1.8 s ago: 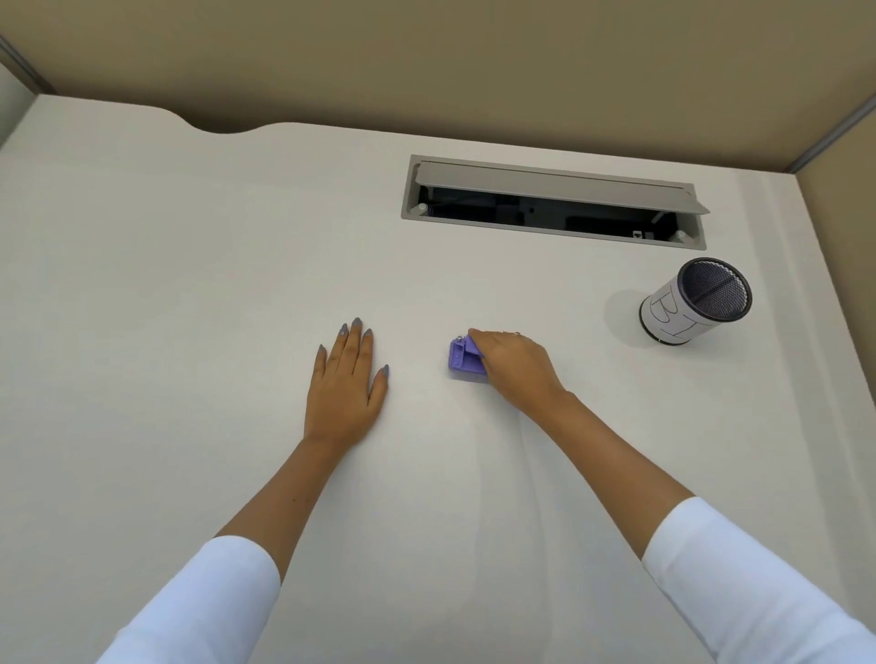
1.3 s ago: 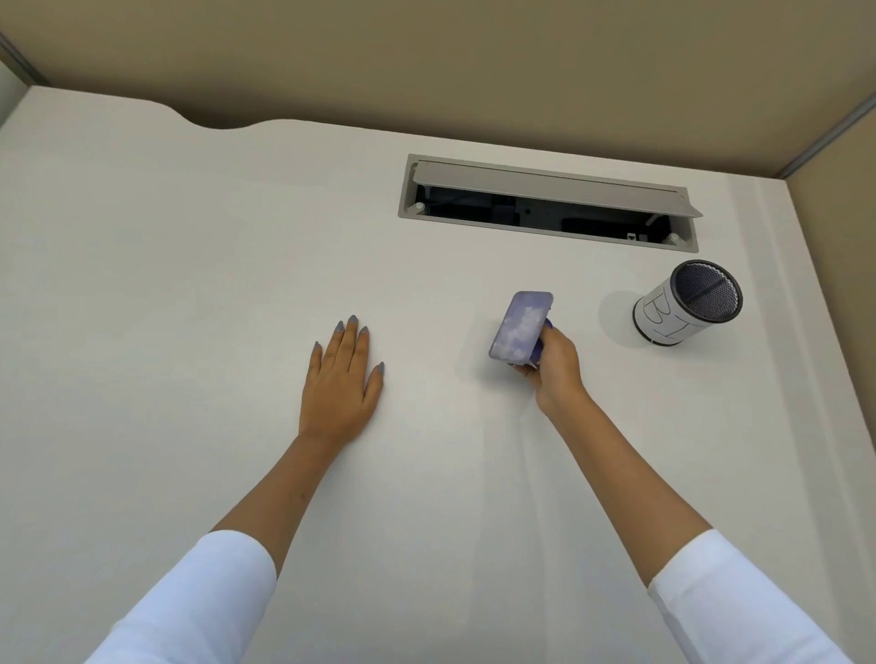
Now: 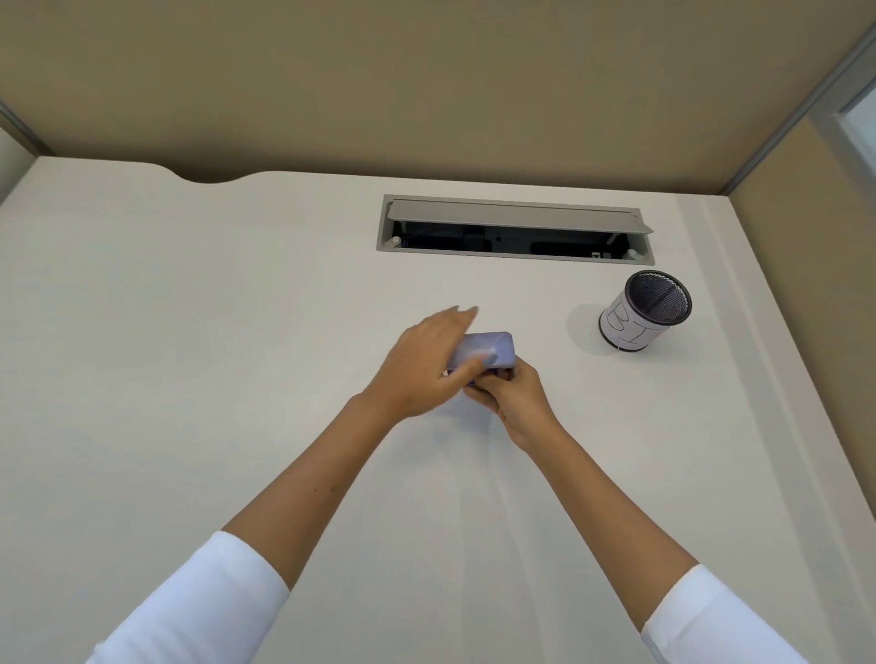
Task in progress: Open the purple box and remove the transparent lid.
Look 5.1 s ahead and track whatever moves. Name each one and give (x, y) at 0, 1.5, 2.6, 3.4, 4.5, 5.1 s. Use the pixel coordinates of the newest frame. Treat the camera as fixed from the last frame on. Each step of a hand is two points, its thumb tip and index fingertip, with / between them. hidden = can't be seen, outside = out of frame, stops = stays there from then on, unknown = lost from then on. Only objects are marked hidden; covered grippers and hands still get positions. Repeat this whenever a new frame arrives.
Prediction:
left hand: (485, 352)/(474, 309) (444, 352)/(452, 342) (454, 340)/(446, 348) (493, 323)/(501, 331) (483, 386)/(474, 323) (469, 371)/(470, 334)
right hand: (470, 374)/(467, 355) (483, 362)/(482, 340) (478, 372)/(474, 349) (468, 378)/(462, 355) (477, 378)/(472, 354) (482, 373)/(475, 352)

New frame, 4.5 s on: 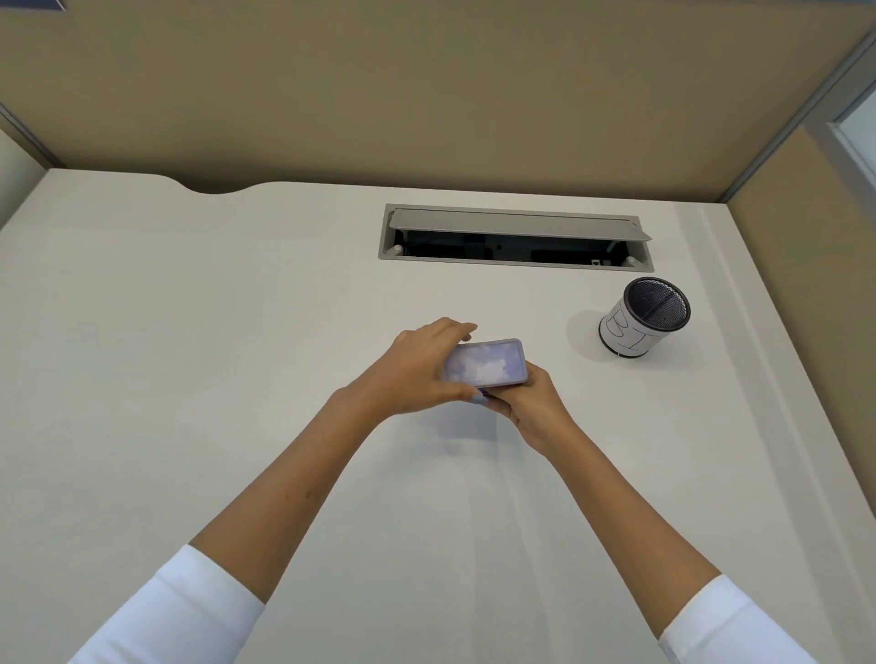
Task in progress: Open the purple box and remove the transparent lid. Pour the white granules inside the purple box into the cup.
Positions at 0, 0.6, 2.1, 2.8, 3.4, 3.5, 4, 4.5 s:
purple hole punch (purple box): (485, 366) (485, 361) (484, 354) (483, 358) (525, 361) (534, 361) (574, 370) (693, 337)
transparent plastic lid: (485, 364) (486, 359) (484, 351) (468, 322) (390, 374) stops
left hand: (484, 392)/(475, 329) (469, 376)/(470, 340) (479, 372)/(480, 349) (467, 325)/(472, 311) (378, 365)/(387, 368) (377, 372)/(383, 370) (362, 370)/(364, 359) (476, 359)/(471, 336)
right hand: (478, 384)/(473, 360) (483, 378)/(475, 358) (479, 383)/(468, 351) (478, 371)/(475, 351) (518, 377)/(518, 355) (527, 378)/(528, 356) (565, 388)/(568, 366) (677, 352)/(686, 332)

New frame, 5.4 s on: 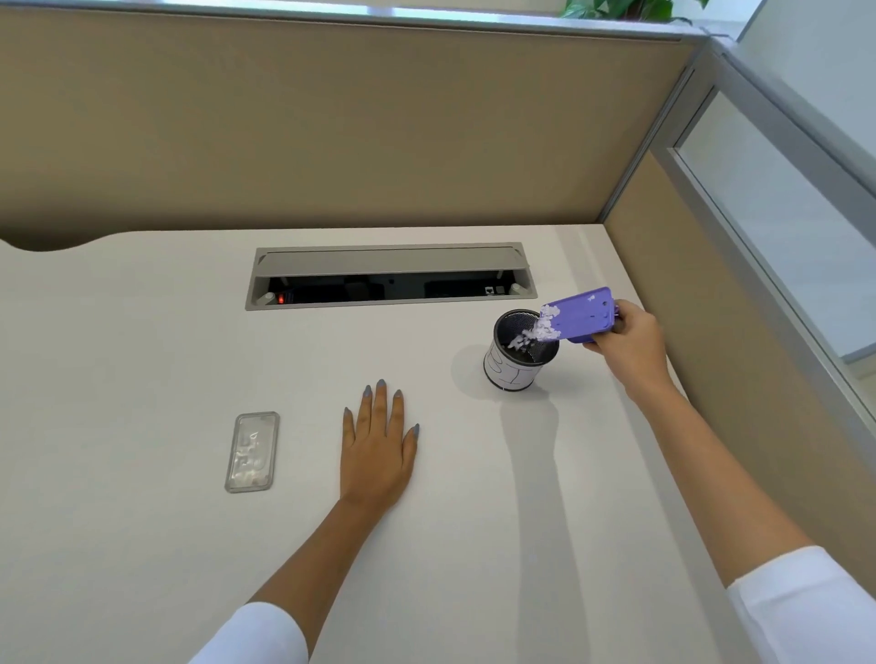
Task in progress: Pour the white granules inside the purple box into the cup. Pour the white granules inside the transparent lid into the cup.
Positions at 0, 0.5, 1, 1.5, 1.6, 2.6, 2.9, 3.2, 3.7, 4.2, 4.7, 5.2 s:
purple hole punch (purple box): (578, 316) (560, 317) (551, 319) (561, 312) (556, 311) (422, 410) (390, 438) (375, 447) stops
left hand: (408, 428)/(392, 395) (408, 428)/(393, 396) (408, 428)/(393, 396) (409, 429)/(394, 397) (408, 429)/(393, 396) (386, 430)/(381, 404) (372, 446)/(370, 430) (354, 454)/(351, 431) (299, 444)/(292, 425) (199, 463)/(197, 436) (229, 465)/(236, 452) (220, 447)/(232, 440)
right hand: (586, 332)/(585, 319) (582, 318)/(572, 307) (556, 333)/(558, 311) (574, 316)/(570, 297) (579, 311)/(564, 293) (428, 419)/(448, 395) (400, 446)/(416, 423) (400, 459)/(402, 436) (429, 465)/(437, 431) (294, 450)/(291, 430) (284, 468)/(281, 460) (276, 464)/(286, 446)

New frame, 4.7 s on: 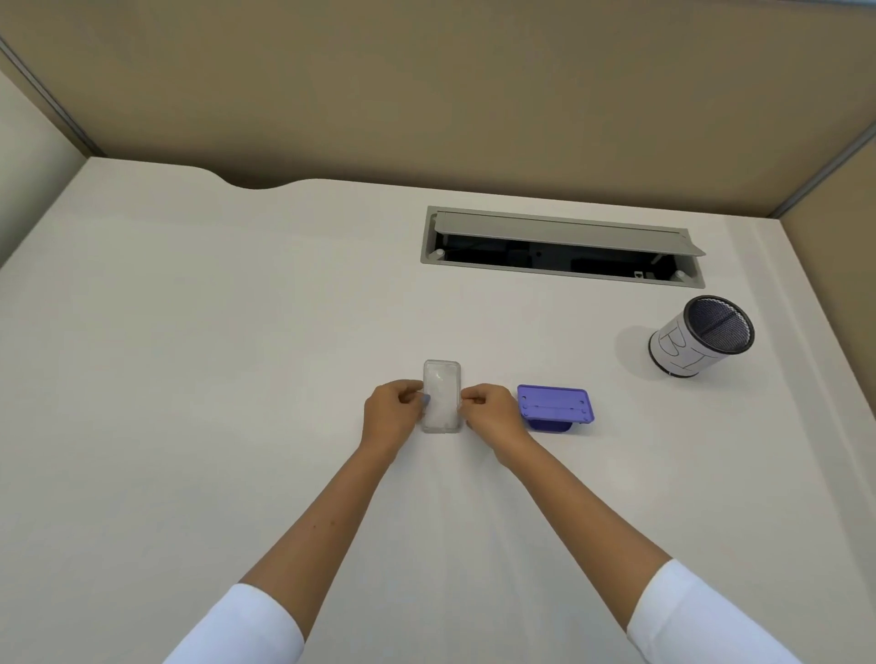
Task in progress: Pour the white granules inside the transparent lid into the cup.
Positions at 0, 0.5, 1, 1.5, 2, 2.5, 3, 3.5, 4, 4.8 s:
transparent plastic lid: (441, 396) (466, 375) (497, 379) (542, 382) (607, 378) (644, 381) (719, 340) (762, 301) (749, 283) (751, 285)
left hand: (421, 398)/(422, 388) (443, 379)/(446, 375) (452, 369)/(459, 373) (489, 385)/(501, 386) (563, 383)/(567, 392) (612, 378)/(612, 387) (680, 342)/(681, 342) (717, 300)/(724, 299) (713, 305)/(711, 305) (720, 308)/(714, 308)
right hand: (469, 410)/(460, 403) (493, 402)/(493, 388) (549, 375)/(544, 371) (593, 388)/(588, 384) (662, 386)/(648, 366) (692, 387)/(683, 379) (779, 344)/(766, 330) (827, 304)/(824, 286) (840, 284)/(824, 272) (832, 283)/(793, 274)

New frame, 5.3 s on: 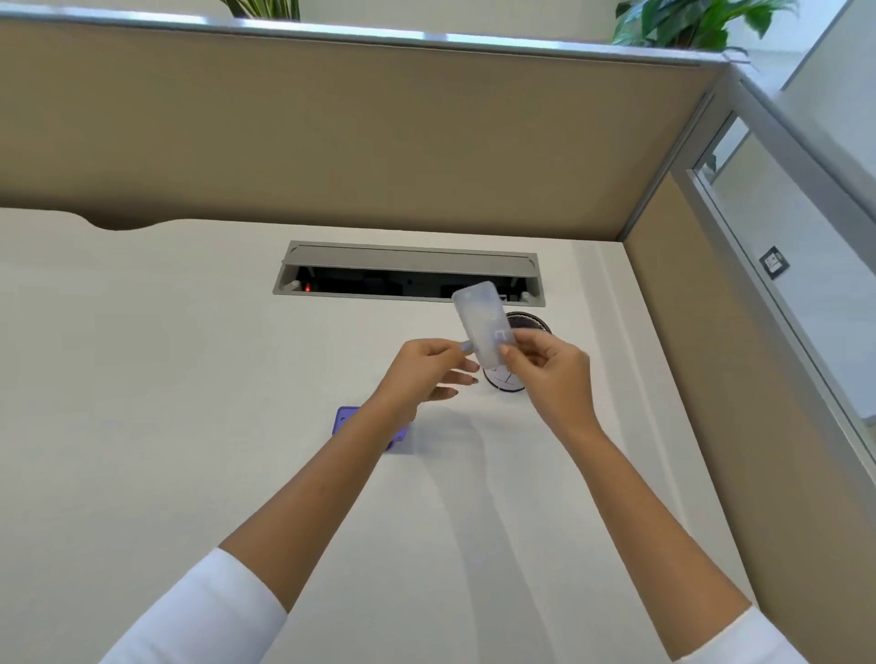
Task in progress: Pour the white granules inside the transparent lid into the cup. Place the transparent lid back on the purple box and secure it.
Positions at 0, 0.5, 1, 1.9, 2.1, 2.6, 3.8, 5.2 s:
purple hole punch (purple box): (367, 426) (367, 426) (367, 426) (368, 430) (367, 428) (370, 405) (359, 372) (369, 385)
transparent plastic lid: (485, 324) (391, 397) (361, 418) (368, 422) (367, 422) (370, 407) (359, 379) (369, 385)
left hand: (470, 339)/(476, 353) (358, 393)/(360, 386) (329, 400)/(330, 402) (328, 397)/(328, 425) (335, 405)/(343, 420) (332, 393)/(343, 385) (325, 371)/(325, 368) (329, 363)/(341, 348)
right hand: (504, 346)/(499, 336) (424, 406)/(416, 392) (398, 422)/(405, 403) (408, 407)/(403, 418) (400, 415)/(395, 426) (406, 405)/(405, 387) (395, 372)/(391, 362) (402, 370)/(400, 368)

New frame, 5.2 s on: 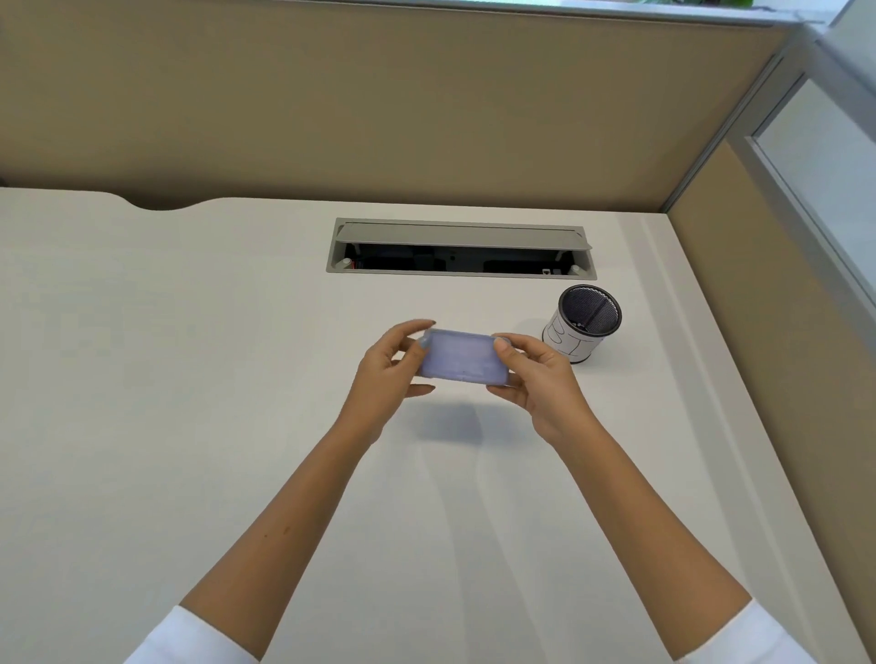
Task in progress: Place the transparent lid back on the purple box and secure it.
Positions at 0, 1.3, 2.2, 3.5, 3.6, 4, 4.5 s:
purple hole punch (purple box): (464, 357) (458, 392) (451, 381) (451, 355) (450, 354) (420, 382) (420, 383)
transparent plastic lid: (464, 357) (458, 386) (451, 381) (440, 356) (438, 354) hidden hidden
left hand: (426, 337)/(433, 322) (435, 392)/(441, 381) (419, 358)/(436, 359) (438, 372)/(456, 378) (425, 375)/(436, 385) (371, 395)/(368, 376) (375, 390)/(369, 368)
right hand: (496, 343)/(493, 340) (476, 382)/(473, 370) (482, 363)/(471, 365) (434, 350)/(447, 322) (432, 352)/(445, 325) (431, 403)/(423, 363) (422, 410)/(419, 371)

